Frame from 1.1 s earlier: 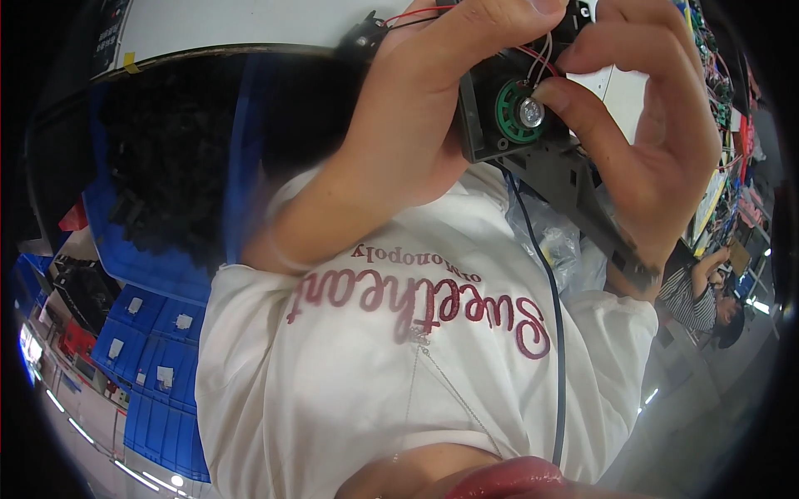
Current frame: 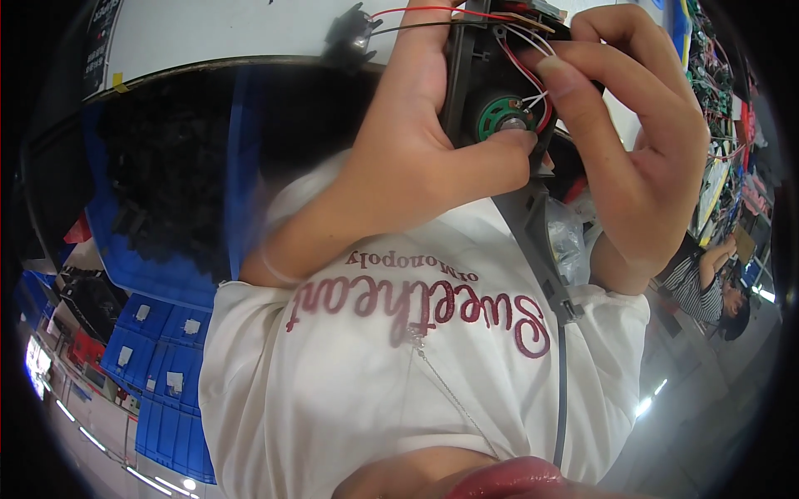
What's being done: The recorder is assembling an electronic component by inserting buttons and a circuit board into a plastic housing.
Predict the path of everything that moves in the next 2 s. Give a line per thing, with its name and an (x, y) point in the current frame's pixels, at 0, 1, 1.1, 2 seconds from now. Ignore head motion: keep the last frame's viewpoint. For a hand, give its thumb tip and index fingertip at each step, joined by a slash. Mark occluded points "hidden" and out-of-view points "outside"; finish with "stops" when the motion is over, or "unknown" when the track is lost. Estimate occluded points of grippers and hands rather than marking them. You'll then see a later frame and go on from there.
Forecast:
dark plastic housing with green speaker and circuit board: (506, 122) (531, 151) (524, 143) (512, 109)
small black wired component: (351, 39) (440, 55) (470, 22) (573, 57)
left hand: (544, 160)/(556, 19) (541, 187)/(571, 92) (527, 157)/(552, 84) (505, 137)/outside
right hand: (545, 78)/(557, 49) (666, 111)/(623, 69) (655, 109)/(612, 60) (575, 74)/(611, 49)

